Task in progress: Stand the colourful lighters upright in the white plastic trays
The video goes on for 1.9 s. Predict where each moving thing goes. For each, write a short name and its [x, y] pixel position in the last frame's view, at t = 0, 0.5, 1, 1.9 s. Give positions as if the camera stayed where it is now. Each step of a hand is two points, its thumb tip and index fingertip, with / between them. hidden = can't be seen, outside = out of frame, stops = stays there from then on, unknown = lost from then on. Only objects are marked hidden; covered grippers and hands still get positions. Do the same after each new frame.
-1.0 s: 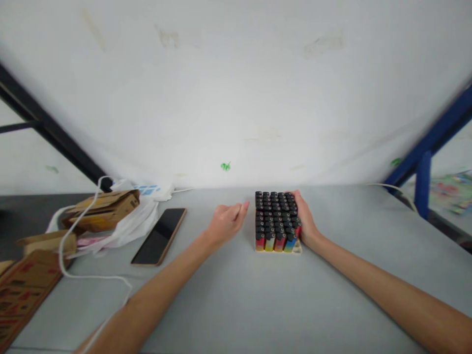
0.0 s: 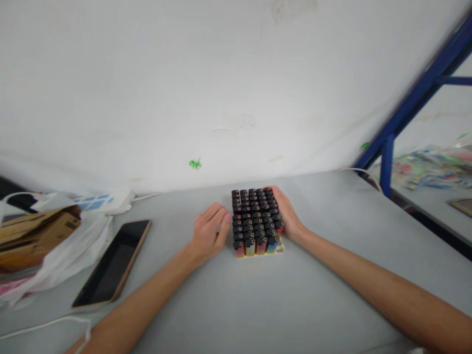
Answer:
left hand: [227, 217]/[229, 227] [230, 222]/[239, 209] [244, 246]/[252, 216] [262, 253]/[266, 224]
right hand: [274, 188]/[261, 194] [272, 188]/[258, 188] [263, 194]/[257, 190] [276, 195]/[271, 187]

